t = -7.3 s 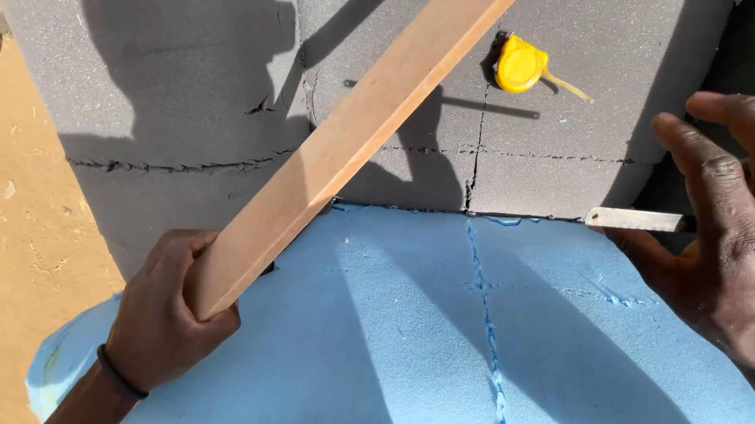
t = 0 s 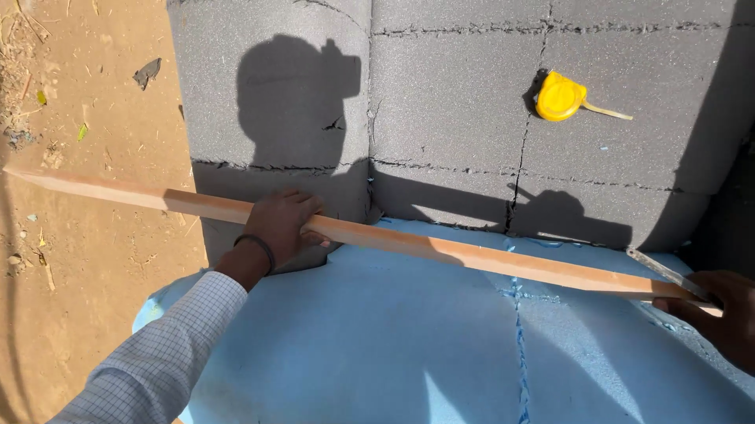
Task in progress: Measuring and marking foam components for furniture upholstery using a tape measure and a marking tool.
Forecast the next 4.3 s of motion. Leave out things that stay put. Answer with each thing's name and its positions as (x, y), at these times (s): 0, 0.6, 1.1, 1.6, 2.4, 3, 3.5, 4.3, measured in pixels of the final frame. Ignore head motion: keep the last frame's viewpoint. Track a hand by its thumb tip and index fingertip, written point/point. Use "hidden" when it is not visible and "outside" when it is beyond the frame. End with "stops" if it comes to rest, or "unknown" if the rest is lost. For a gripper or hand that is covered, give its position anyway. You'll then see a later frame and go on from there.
long wooden plank: (360, 236) (395, 58) hidden hidden hidden hidden hidden hidden
yellow tape measure: (559, 97) (559, 97) (552, 98) (448, 180) (384, 247) (306, 278) (271, 312) (313, 365)
metal hacksaw blade: (696, 290) (652, 137) (591, 139) (470, 179) (444, 226) (516, 244) (524, 213) (662, 230)
left hand: (330, 242)/(315, 219) (329, 70)/(306, 46) unknown
right hand: (656, 301)/(696, 313) (600, 118)/(625, 98) (531, 122)/(569, 73) (439, 203)/(452, 174) (415, 245)/(418, 233) (487, 260)/(493, 258) (496, 228)/(504, 215) (666, 238)/(660, 228)

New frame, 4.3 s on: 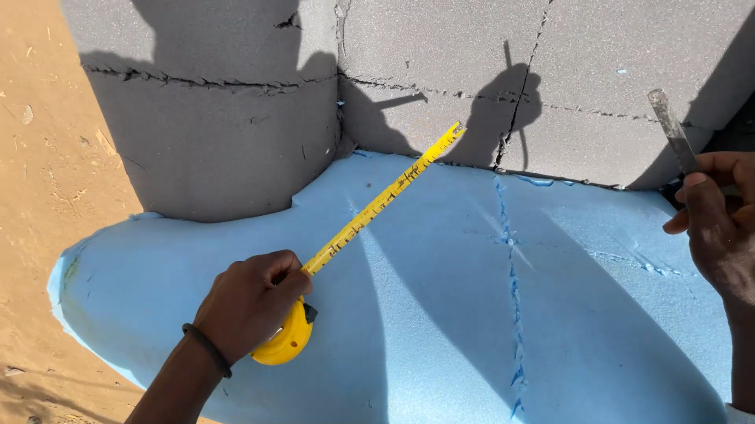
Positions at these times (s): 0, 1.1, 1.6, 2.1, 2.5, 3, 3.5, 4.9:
yellow tape measure: (284, 333) (403, 321) (418, 321) (422, 321) (330, 372) (321, 383) (329, 381) (321, 384)
metal hacksaw blade: (690, 167) (610, 179) (545, 192) (537, 193) (551, 196) (532, 193) (477, 178) (519, 186)
left hand: (302, 278)/(285, 300) (397, 270)/(391, 297) (407, 269)/(396, 295) (405, 269)/(397, 295) (307, 342)/(322, 354) (297, 358)/(317, 375) (305, 354)/(325, 374) (300, 355)/(323, 373)
right hand: (694, 177)/(686, 165) (613, 179)/(605, 176) (498, 204)/(484, 202) (481, 204)/(474, 208) (507, 207)/(495, 209) (484, 206)/(476, 207) (419, 193)/(416, 196) (468, 202)/(461, 201)

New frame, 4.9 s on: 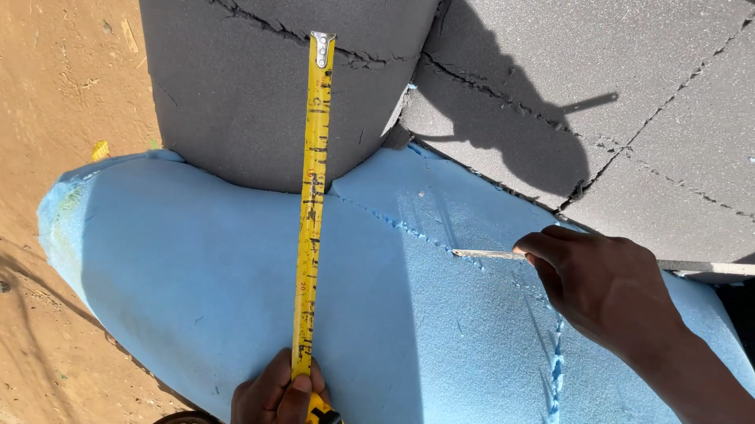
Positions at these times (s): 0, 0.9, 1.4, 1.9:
yellow tape measure: (319, 411) (303, 402) (307, 404) (443, 421)
metal hacksaw blade: (596, 260) (641, 285) (641, 303) (712, 322)
left hand: (301, 368)/(319, 390) (290, 365)/(305, 382) (295, 371)/(308, 383) (447, 383)/(453, 413)
right hand: (529, 255)/(519, 249) (567, 275)/(548, 266) (578, 293)/(565, 280) (648, 323)/(615, 304)

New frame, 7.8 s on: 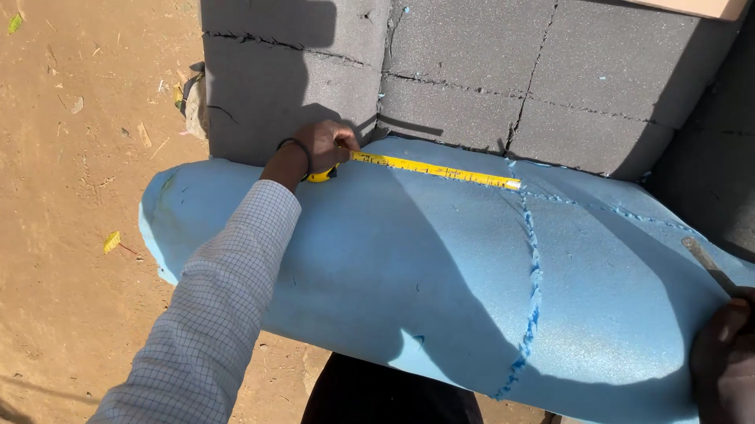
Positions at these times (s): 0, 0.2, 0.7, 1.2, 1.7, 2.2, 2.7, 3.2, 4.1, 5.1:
yellow tape measure: (322, 171) (334, 169) (339, 170) (349, 164) (287, 152) (292, 152) (284, 151) (290, 163) (289, 168) (287, 160)
metal hacksaw blade: hidden (728, 292) (667, 251) (560, 198) (556, 191) (563, 194) (556, 192) (550, 203) (542, 205) (539, 204)
left hand: (347, 156)/(357, 157) (356, 153)/(369, 159) (361, 161)/(374, 164) (360, 158)/(375, 160) (303, 149)/(301, 151) (313, 155)/(306, 149) (309, 154)/(304, 148) (323, 159)/(311, 153) (327, 164)/(313, 164) (327, 163)/(310, 166)

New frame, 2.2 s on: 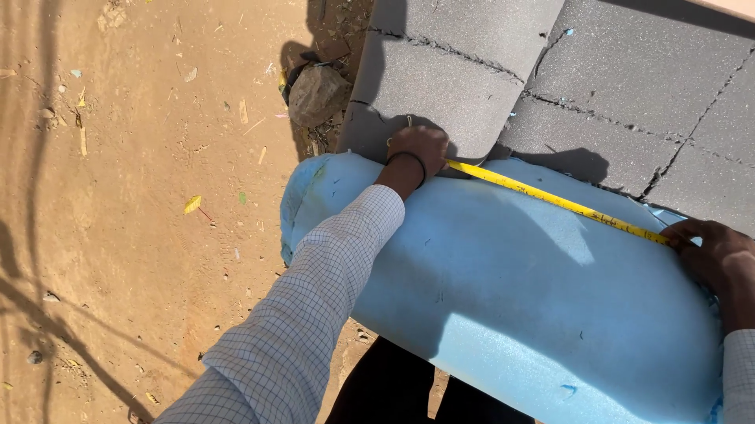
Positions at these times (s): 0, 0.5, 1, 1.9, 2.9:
yellow tape measure: (415, 155) (409, 154) (410, 166) (406, 171) (409, 162)
metal hacksaw blade: (714, 253) (709, 250) (697, 260) (681, 259) (677, 257)
left hand: (446, 163)/(439, 156) (444, 162)/(437, 154) (452, 169)/(439, 160) (460, 175)/(441, 172) (463, 174)/(439, 174)
right hand: (678, 237)/(666, 236) (677, 242)/(660, 234) (669, 239)/(656, 241) (664, 250)/(653, 246) (663, 247)/(652, 242)

